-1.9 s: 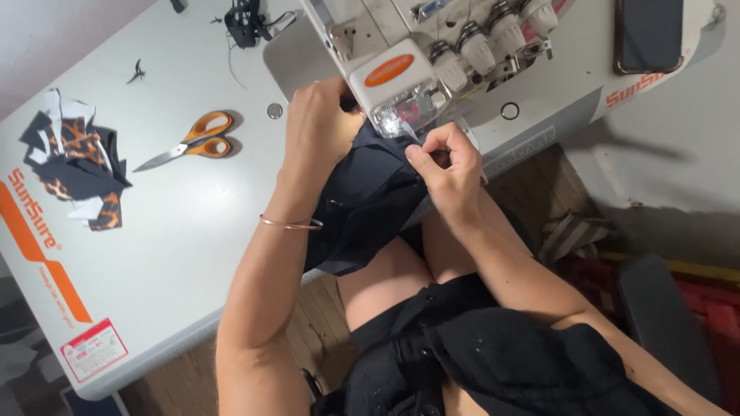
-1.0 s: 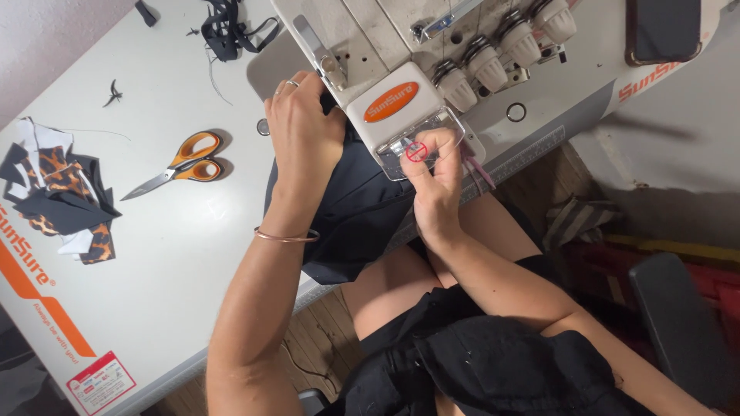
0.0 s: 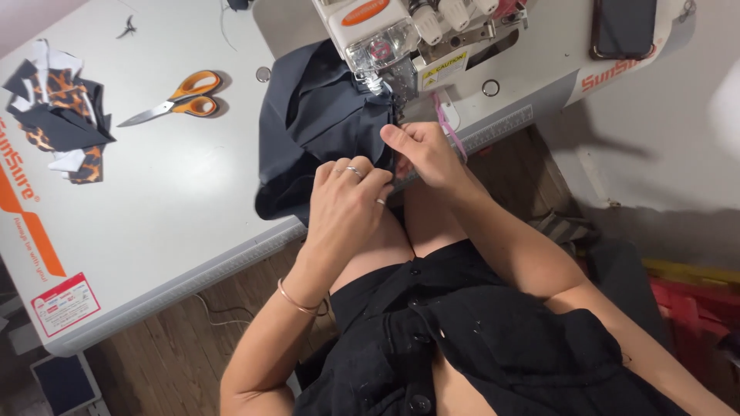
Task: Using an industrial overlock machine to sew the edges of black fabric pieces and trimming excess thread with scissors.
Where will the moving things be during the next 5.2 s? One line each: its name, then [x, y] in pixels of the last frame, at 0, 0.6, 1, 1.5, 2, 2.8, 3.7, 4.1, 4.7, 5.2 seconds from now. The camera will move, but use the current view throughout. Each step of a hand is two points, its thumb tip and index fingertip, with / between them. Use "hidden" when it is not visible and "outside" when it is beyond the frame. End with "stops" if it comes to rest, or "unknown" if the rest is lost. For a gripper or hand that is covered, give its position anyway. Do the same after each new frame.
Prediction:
black fabric garment piece: [324, 125] [323, 122] [316, 112] [318, 112] [314, 107] [316, 116] [310, 108] [308, 104] stops
left hand: [390, 186]/[387, 179] [396, 161]/[399, 147] [365, 153]/[366, 124] [388, 134]/[386, 127] [373, 123]/[374, 117] [391, 137]/[394, 120] [378, 130]/[389, 111] [378, 131]/[388, 105] [369, 143]/[382, 101] [373, 136]/[377, 94]
right hand: [385, 126]/[394, 157] [394, 150]/[399, 158] [389, 155]/[391, 161] [395, 157]/[407, 160] [386, 148]/[401, 144] [395, 167]/[409, 173] [392, 151]/[405, 161] [396, 148]/[407, 157] [391, 139]/[398, 149] [389, 132]/[394, 143]

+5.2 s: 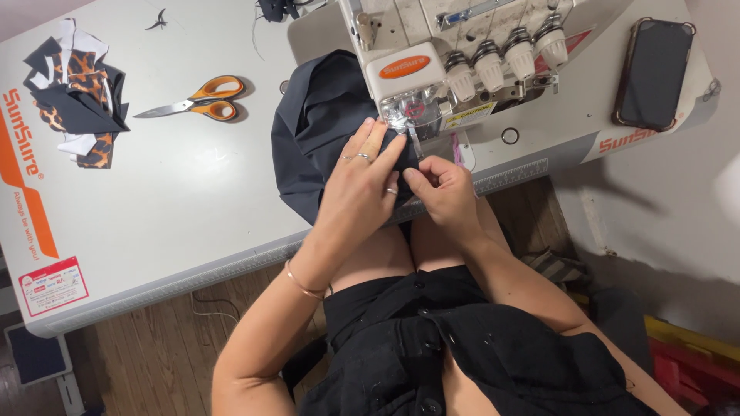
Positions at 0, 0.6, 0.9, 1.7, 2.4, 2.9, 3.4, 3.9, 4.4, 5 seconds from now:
black fabric garment piece: [330, 129] [341, 143] [343, 158] [352, 189] [357, 218] [350, 210] [363, 219] [371, 227] [375, 220] [365, 233]
left hand: [392, 175]/[403, 137] [356, 237]/[356, 234] [325, 237]/[347, 224] [304, 268]/[310, 266] [323, 292]/[313, 284] [326, 298]/[330, 286] [325, 325]/[321, 322] [348, 328]/[348, 331] [355, 322]/[354, 329] [345, 317]/[344, 316]
right hand: [408, 171]/[411, 182] [423, 193]/[400, 192] [416, 212]/[392, 202] [365, 286]/[375, 276] [392, 305]/[387, 290] [355, 228]/[367, 227] [390, 302]/[384, 275] [398, 321]/[392, 264] [401, 272]/[408, 245] [376, 321]/[375, 319]

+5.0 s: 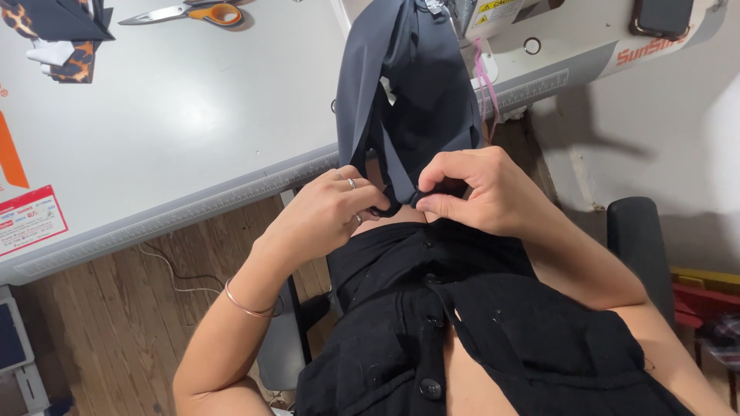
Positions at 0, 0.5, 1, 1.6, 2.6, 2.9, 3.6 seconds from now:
black fabric garment piece: [409, 110] [403, 91] [403, 90] [398, 93] [392, 119] [402, 114] [399, 101]
left hand: [381, 215]/[380, 214] [386, 190]/[392, 195] [381, 183]/[398, 192] [374, 168]/[373, 157] [359, 251]/[358, 251] [343, 233]/[333, 239] [327, 209]/[326, 205]
right hand: [423, 202]/[423, 198] [423, 158]/[433, 169] [427, 143]/[438, 161] [399, 181]/[411, 170] [407, 187]/[387, 190] [453, 183]/[440, 196] [433, 185]/[430, 197]

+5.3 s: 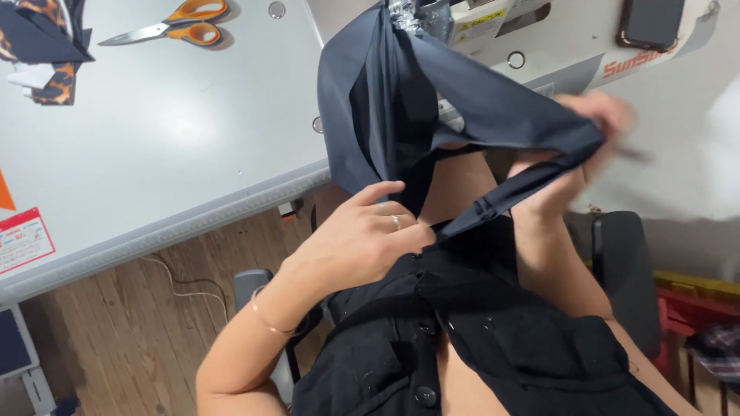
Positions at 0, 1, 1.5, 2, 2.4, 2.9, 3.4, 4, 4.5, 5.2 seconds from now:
black fabric garment piece: [422, 110] [440, 83] [418, 121] [390, 130] [371, 116] [381, 124] [389, 114] [395, 118] [396, 118] [376, 106]
left hand: [412, 231]/[421, 242] [403, 174]/[398, 160] [396, 178]/[396, 184] [317, 214]/[326, 229] [201, 106]/[196, 110] [258, 119]/[257, 120] [300, 91]/[305, 88] [315, 104]/[318, 97] [331, 176]/[324, 169] [292, 124]/[285, 125]
right hand: [626, 138]/[642, 139] [601, 99]/[544, 52] [500, 177]/[450, 154] [451, 177]/[437, 192] [435, 221]/[427, 230] [443, 209]/[425, 214] [455, 192]/[454, 200] [459, 205]/[467, 201] [496, 184]/[493, 167] [425, 145]/[428, 146]

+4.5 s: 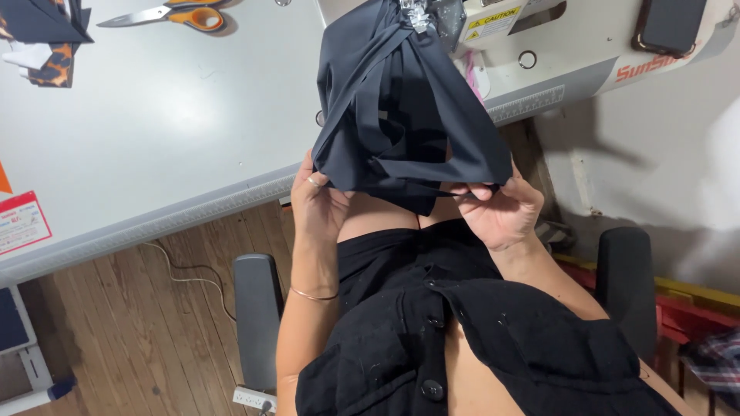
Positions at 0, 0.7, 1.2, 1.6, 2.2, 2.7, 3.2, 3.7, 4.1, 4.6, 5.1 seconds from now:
black fabric garment piece: [402, 116] [382, 102] [409, 105] [374, 108] [362, 100] [348, 66] [335, 77] [328, 76] [341, 108] [350, 115] [360, 120]
orange-handled scissors: [171, 10] [171, 10] [171, 10] [171, 10] [171, 10] [171, 10] [182, 23] [167, 62] [415, 103] [402, 81] [474, 147]
left hand: [334, 172]/[326, 165] [295, 118]/[288, 119] [393, 49]/[402, 32] [396, 43]/[385, 30] [383, 33]/[373, 15] [360, 15]/[345, 0] [338, 41]/[328, 28] [338, 36]/[315, 18] [345, 47]/[329, 19] [345, 47]/[343, 44] [352, 48]/[355, 44]
right hand: [502, 188]/[500, 171] [431, 144]/[434, 145] [428, 100]/[454, 127] [381, 121]/[380, 127] [385, 120]/[380, 124] [232, 56]/[225, 60] [197, 30]/[191, 28] [178, 81]/[163, 56] [438, 133]/[413, 96] [418, 105]/[411, 75] [492, 184]/[493, 148]

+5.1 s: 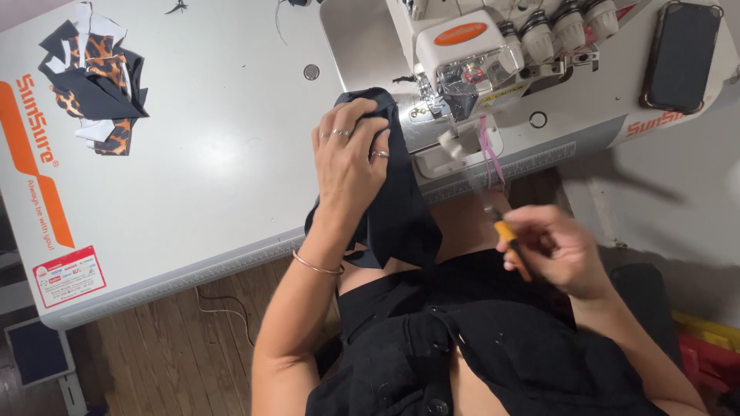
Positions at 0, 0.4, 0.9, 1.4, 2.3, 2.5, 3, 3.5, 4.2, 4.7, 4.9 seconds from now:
orange-handled scissors: [495, 217] [476, 207] [458, 173] [426, 154] [428, 152] [429, 153] [418, 151] [427, 152] [628, 127] [577, 99] [577, 99]
left hand: [380, 129]/[382, 127] [387, 130]/[387, 127] [398, 150]/[392, 149] [397, 152]/[389, 149] [398, 153]/[391, 148] [397, 152]/[391, 148] [397, 153]/[391, 150] [396, 153]/[391, 150] [379, 140]/[387, 136] [394, 128]/[392, 129] [393, 122]/[388, 120]
right hand: [514, 250]/[513, 217] [508, 237]/[481, 205] [465, 211]/[459, 171] [442, 196]/[431, 152] [440, 187]/[429, 150] [446, 186]/[431, 152] [435, 188]/[423, 149] [454, 181]/[432, 152] [606, 146]/[630, 143] [496, 152]/[478, 144] [404, 173]/[391, 147]

